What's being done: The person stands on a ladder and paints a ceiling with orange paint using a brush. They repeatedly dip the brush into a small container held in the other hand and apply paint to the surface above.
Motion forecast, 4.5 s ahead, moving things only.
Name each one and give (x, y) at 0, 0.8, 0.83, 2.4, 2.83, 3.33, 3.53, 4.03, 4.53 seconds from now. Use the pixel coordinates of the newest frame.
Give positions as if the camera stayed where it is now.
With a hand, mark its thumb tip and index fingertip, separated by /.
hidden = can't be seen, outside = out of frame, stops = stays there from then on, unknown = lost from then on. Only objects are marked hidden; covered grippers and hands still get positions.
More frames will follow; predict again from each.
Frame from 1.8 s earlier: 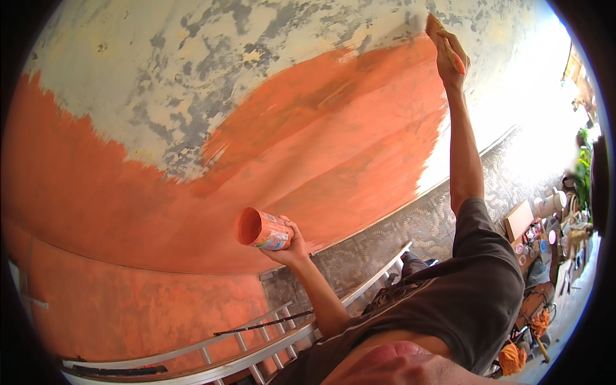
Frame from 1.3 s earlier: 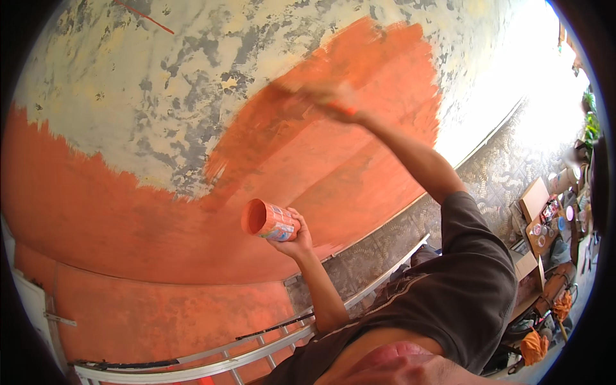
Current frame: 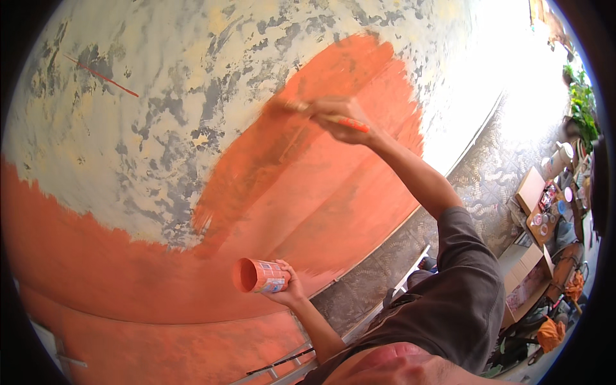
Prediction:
paint-stained plastic cup: (261, 276) (255, 284) (255, 287) (236, 294) (236, 296) stops
wooden paintbrush with orange tip: (320, 115) (235, 212) (235, 212) (219, 244) (248, 201) (214, 237) (198, 253) (205, 240) (202, 247)
left hand: (257, 283)/(262, 263) (249, 293)/(250, 275) (247, 295)/(249, 276) (232, 309)/(230, 292) (235, 315)/(232, 300) stops
right hand: (328, 105)/(319, 100) (252, 203)/(229, 185) (248, 208)/(225, 193) (225, 240)/(205, 234) (240, 200)/(234, 198) (210, 243)/(203, 239) (195, 250)/(189, 249) (204, 241)/(201, 240) (204, 248)/(199, 248)

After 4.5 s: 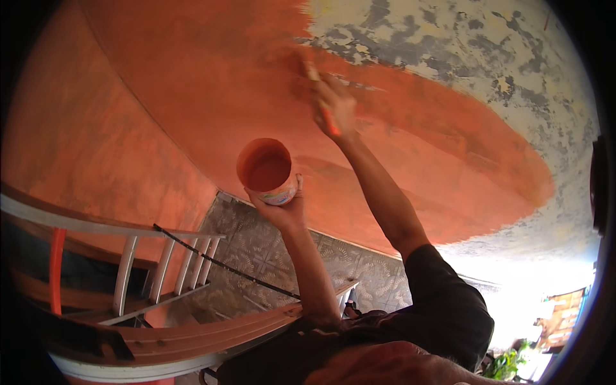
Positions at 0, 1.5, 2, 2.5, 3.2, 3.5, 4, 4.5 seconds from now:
paint-stained plastic cup: (269, 171) (257, 172) (269, 170) (279, 170) (271, 174) (295, 169) (290, 161) (316, 170)
wooden paintbrush with orange tip: (318, 90) (280, 100) (313, 119) (476, 178) (495, 158) (536, 197) (509, 179) (507, 191)
left hand: (245, 186)/(257, 166) (235, 189)/(250, 165) (242, 186)/(254, 166) (257, 185)/(268, 164) (258, 183)/(274, 158) (278, 179)/(300, 155) (284, 163)/(301, 146) (314, 172)/(331, 158)
right hand: (316, 93)/(314, 85) (281, 107)/(275, 94) (308, 115)/(304, 106) (472, 172)/(475, 163) (493, 166)/(495, 159) (534, 191)/(539, 186) (506, 184)/(507, 179) (506, 191)/(508, 183)

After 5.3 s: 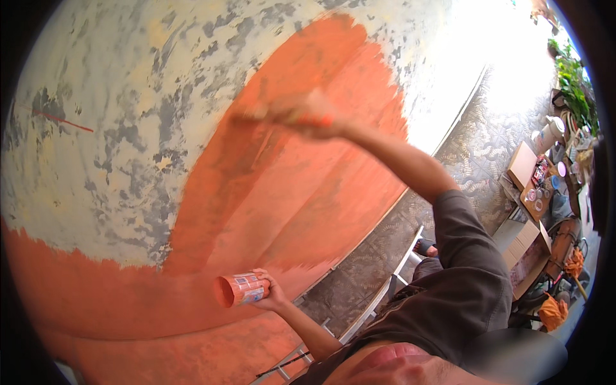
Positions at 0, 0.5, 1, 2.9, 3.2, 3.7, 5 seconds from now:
paint-stained plastic cup: (241, 290) (242, 288) (247, 297) (265, 254) (276, 249) (290, 246) (315, 238)
wooden paintbrush with orange tip: (282, 117) (314, 91) (368, 67) (256, 209) (223, 267) (248, 262) (292, 259)
left hand: (241, 292)/(241, 274) (243, 293)/(242, 275) (245, 301)/(242, 283) (249, 278)/(253, 254) (255, 269)/(262, 244) (267, 265)/(273, 240) (285, 258)/(299, 229)
right hand: (284, 122)/(273, 123) (312, 88)/(302, 78) (366, 70)/(357, 66) (261, 200)/(251, 194) (215, 270)/(217, 264) (253, 273)/(251, 266) (289, 269)/(290, 260)

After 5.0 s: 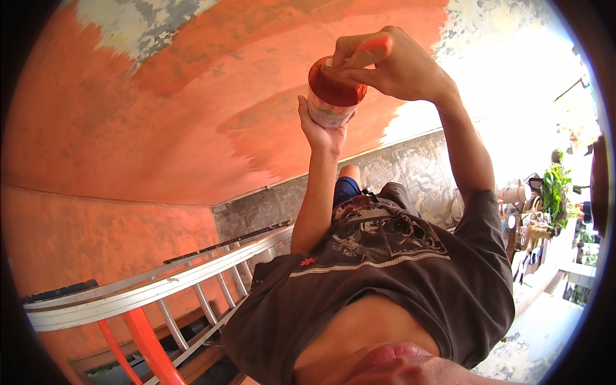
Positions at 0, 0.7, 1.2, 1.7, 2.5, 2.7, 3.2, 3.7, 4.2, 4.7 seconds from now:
paint-stained plastic cup: (335, 92) (334, 82) (341, 87) (338, 86) (335, 88) (337, 87) (317, 85) (274, 95) (249, 108) (262, 109)
wooden paintbrush with orange tip: (356, 60) (356, 65) (370, 56) (366, 54) (345, 54) (348, 43) (370, 32) (323, 35) (239, 1) outside
left hand: (296, 96)/(321, 80) (300, 91)/(326, 77) (304, 92)/(326, 80) (304, 91)/(327, 80) (300, 94)/(322, 81) (301, 94)/(321, 81) (282, 95)/(302, 81) (248, 111)/(266, 92) (231, 126)/(243, 107) (245, 119)/(258, 101)
right hand: (348, 66)/(347, 64) (351, 65)/(344, 56) (362, 48)/(362, 50) (366, 45)/(363, 47) (346, 53)/(345, 50) (345, 46)/(351, 43) (386, 22)/(376, 18) (337, 32)/(326, 32) outside outside

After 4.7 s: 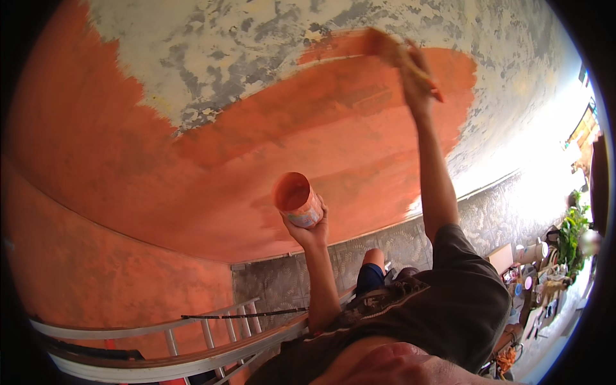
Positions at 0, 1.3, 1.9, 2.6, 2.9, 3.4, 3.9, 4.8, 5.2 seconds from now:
paint-stained plastic cup: (298, 200) (279, 199) (273, 204) (278, 199) (281, 196) (278, 207) (277, 225) (287, 224) (301, 224)
wooden paintbrush with orange tip: (404, 61) (390, 74) (490, 61) (486, 72) (465, 67) (359, 84) (332, 79) (254, 106) (317, 91)
left hand: (281, 209)/(294, 191) (270, 204)/(284, 186) (267, 210)/(281, 190) (273, 204)/(288, 185) (275, 202)/(289, 182) (266, 218)/(280, 196) (264, 237)/(277, 216) (274, 238)/(283, 220) (284, 238)/(293, 221)
right hand: (397, 62)/(400, 44) (391, 79)/(389, 58) (486, 64)/(485, 50) (482, 73)/(482, 59) (467, 74)/(463, 72) (358, 85)/(351, 60) (323, 94)/(318, 70) (263, 117)/(238, 96) (311, 89)/(309, 69)

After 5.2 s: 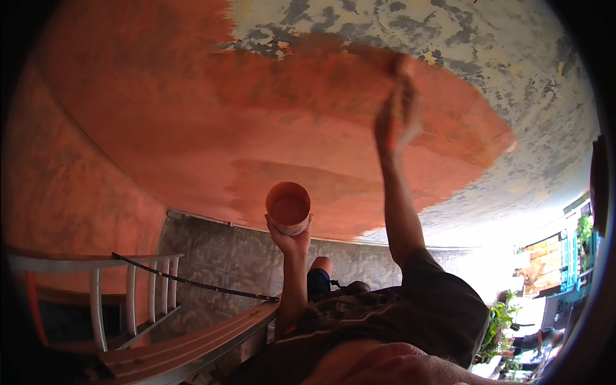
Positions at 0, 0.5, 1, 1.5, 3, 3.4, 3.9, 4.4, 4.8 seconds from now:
paint-stained plastic cup: (289, 208) (284, 208) (283, 206) (283, 210) (283, 226) (290, 217) (293, 216) (291, 216) (280, 218)
wooden paintbrush with orange tip: (398, 101) (274, 57) (270, 69) (464, 115) (197, 88) (292, 83) (240, 71) (234, 73) (369, 111)
left hand: (267, 215)/(281, 201) (265, 215)/(280, 200) (263, 215)/(276, 199) (263, 214)/(277, 198) (251, 231)/(269, 210) (255, 225)/(269, 206) (256, 225)/(272, 204) (256, 226)/(272, 206) (252, 228)/(264, 209)
right hand: (393, 95)/(405, 79) (272, 72)/(270, 41) (273, 85)/(274, 48) (452, 117)/(459, 105) (206, 93)/(194, 69) (281, 79)/(289, 57) (235, 63)/(237, 40) (239, 75)/(227, 51) (361, 94)/(371, 83)

